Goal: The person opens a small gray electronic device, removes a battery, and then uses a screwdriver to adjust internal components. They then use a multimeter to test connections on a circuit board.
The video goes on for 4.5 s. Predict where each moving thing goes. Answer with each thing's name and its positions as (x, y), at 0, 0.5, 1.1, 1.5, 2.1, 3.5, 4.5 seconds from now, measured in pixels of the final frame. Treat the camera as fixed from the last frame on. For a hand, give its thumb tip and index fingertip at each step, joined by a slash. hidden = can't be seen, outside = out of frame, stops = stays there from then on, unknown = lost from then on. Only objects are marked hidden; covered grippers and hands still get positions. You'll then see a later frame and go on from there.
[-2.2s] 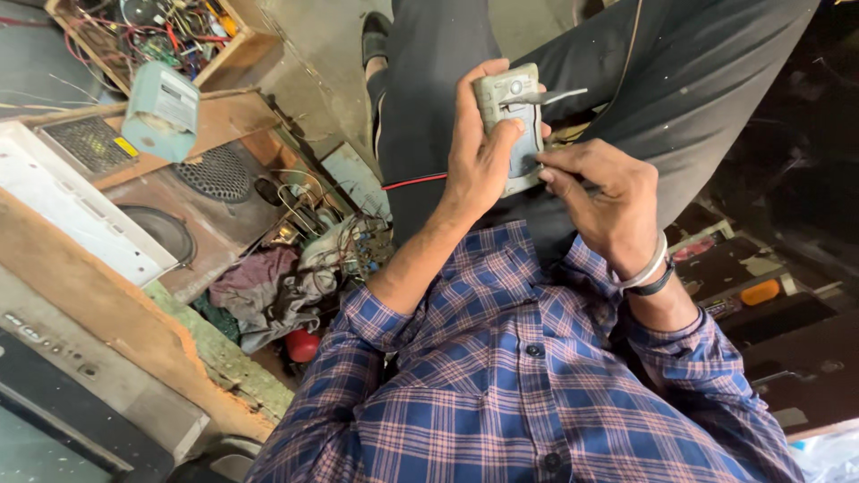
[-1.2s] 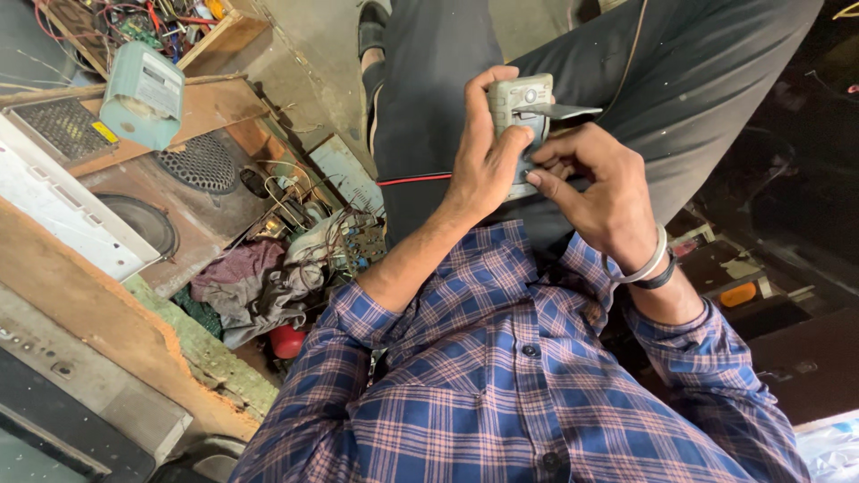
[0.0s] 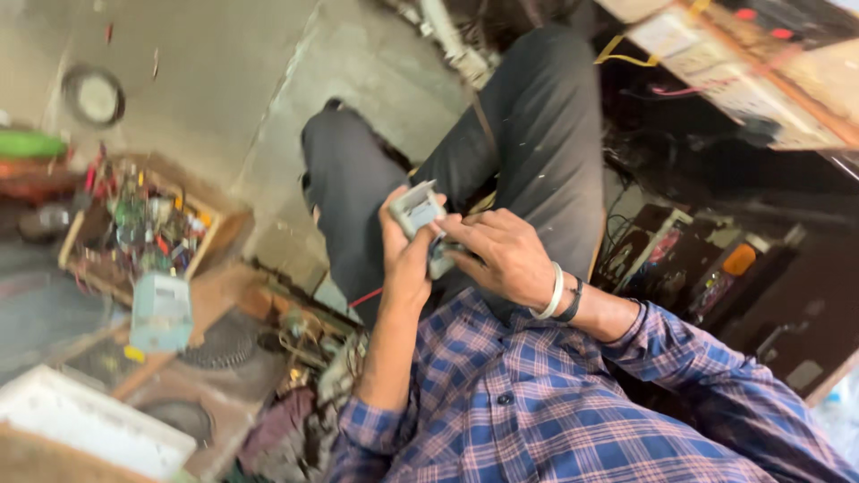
gray digital multimeter: (423, 225) (421, 228) (425, 228) (415, 214) (408, 200) stops
left hand: (436, 223)/(409, 189) (428, 226)/(405, 191) (431, 226)/(407, 197) (420, 205)/(391, 178) (420, 195)/(375, 162) (423, 196)/(382, 161) (418, 193)/(375, 167)
right hand: (455, 253)/(446, 220) outside outside unknown

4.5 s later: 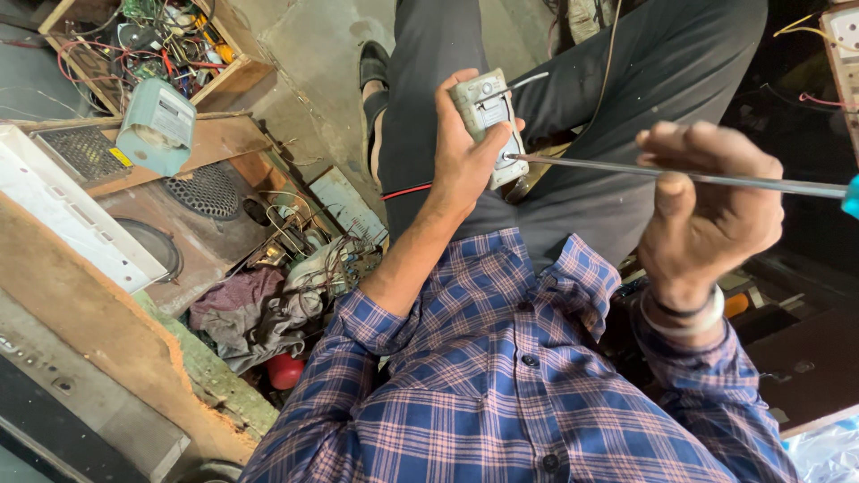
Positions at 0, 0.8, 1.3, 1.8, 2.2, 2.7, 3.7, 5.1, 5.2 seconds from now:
gray digital multimeter: (490, 129) (481, 126) (491, 145) (480, 161) (472, 32) (457, 32) (455, 30) (469, 42) (459, 37)
long blue-handled screwdriver: (752, 182) (743, 195) (731, 247) (829, 266) outside (755, 163) (668, 129) (564, 193) (559, 196)
left hand: (506, 126)/(474, 75) (496, 127)/(465, 75) (506, 140)/(484, 86) (487, 142)/(470, 94) (473, 5)/outside (473, 52)/(445, 20) (470, 78)/(431, 12) (471, 85)/(441, 41) (470, 82)/(435, 37)
right hand: (664, 170)/(701, 140) (638, 192)/(649, 163) (595, 210)/(611, 189) (651, 233)/(707, 157) (841, 234)/outside (779, 204)/(806, 189) (746, 156)/(771, 141) (641, 250)/(632, 262) (629, 249)/(613, 268)

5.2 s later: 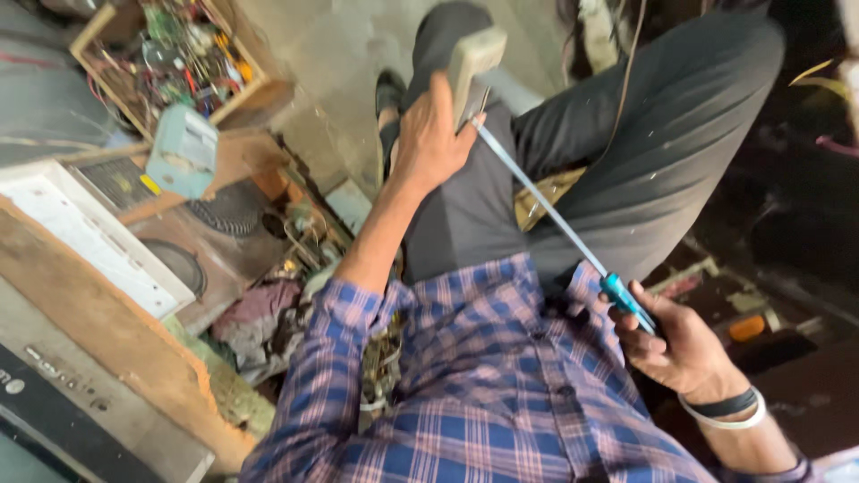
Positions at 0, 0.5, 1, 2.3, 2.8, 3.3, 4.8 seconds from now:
gray digital multimeter: (472, 74) (485, 61) (686, 34) (692, 145) (702, 129) (714, 112) hidden
long blue-handled screwdriver: (566, 231) outside outside outside stops
left hand: (482, 116)/(449, 74) (496, 94)/(469, 29) (676, 85)/outside (622, 172)/(649, 83) (523, 58)/(493, 32) (708, 26)/outside unknown
right hand: (634, 284)/(619, 302) outside outside (693, 149)/(703, 86) unknown

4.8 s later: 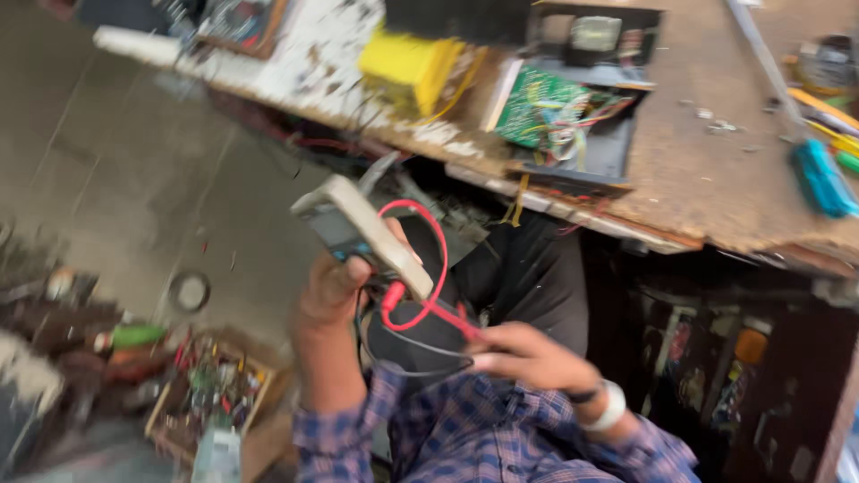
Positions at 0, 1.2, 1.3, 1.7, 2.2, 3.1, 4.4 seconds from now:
gray digital multimeter: (362, 239) (415, 128) (442, 117) (428, 109) (439, 132) stops
red and black test probe leads: (450, 319) (532, 340) (532, 343) (529, 341) (506, 322) (499, 373) (496, 363)
left hand: (351, 271)/(393, 244) (419, 152)/(413, 113) (438, 136)/(430, 113) (426, 117)/(403, 83) (505, 317)/(500, 277) (464, 301)/(465, 285) (454, 272)/(454, 274)
right hand: (482, 365)/(474, 364) (518, 283)/(505, 280) (516, 283)/(504, 280) (515, 281)/(502, 278) (497, 324)/(493, 324) (549, 233)/(555, 219) (512, 290)/(509, 291)

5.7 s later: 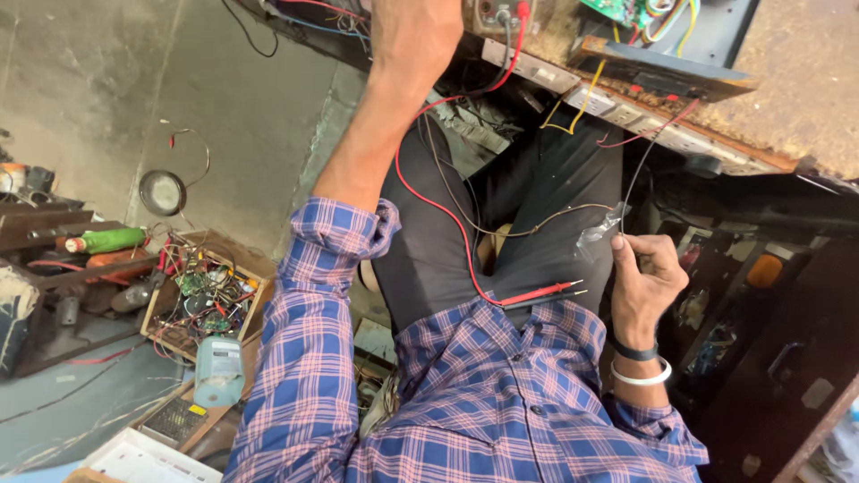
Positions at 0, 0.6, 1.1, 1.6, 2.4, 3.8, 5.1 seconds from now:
long yellow wire: hidden hidden (224, 135) (524, 141) (561, 151) (519, 148) (498, 161)
thin brown wire with clear tape: (530, 231) (542, 229) (541, 229) (592, 209) (602, 201) stops
thin black wire: (642, 164) (652, 164) (642, 158) (650, 175) (741, 171) (675, 171) (652, 177)
right hand: (611, 238)/(619, 238) (613, 241)/(616, 242) (607, 239)/(609, 236) (571, 244)/(585, 233) (640, 256)/(655, 252) (626, 255)/(633, 245) (622, 241)/(608, 253)

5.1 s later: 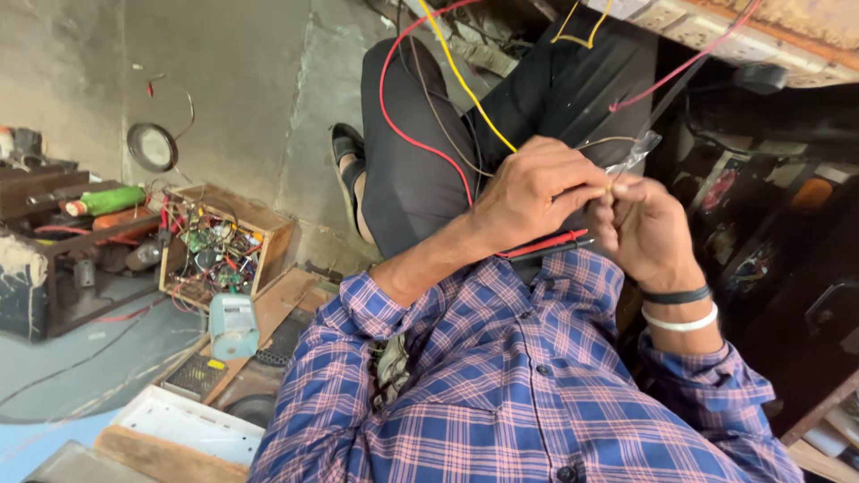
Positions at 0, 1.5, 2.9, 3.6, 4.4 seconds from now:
long yellow wire: (472, 97) (471, 52) stops
thin brown wire with clear tape: (601, 141) (495, 171) (521, 149) (544, 141) (568, 142)
thin pink-red wire: (687, 63) (741, 5) (704, 56) outside (721, 33)
thin black wire: (667, 101) (698, 15) (698, 15) hidden hidden
left hand: (598, 189)/(601, 175) (542, 153)/(545, 160) (568, 152)/(571, 136) (590, 142)/(587, 139) (582, 170)/(582, 170)
right hand: (631, 179)/(615, 194) (654, 47)/(643, 50) (614, 139)/(596, 153) (629, 143)/(675, 114) (623, 166)/(614, 127)

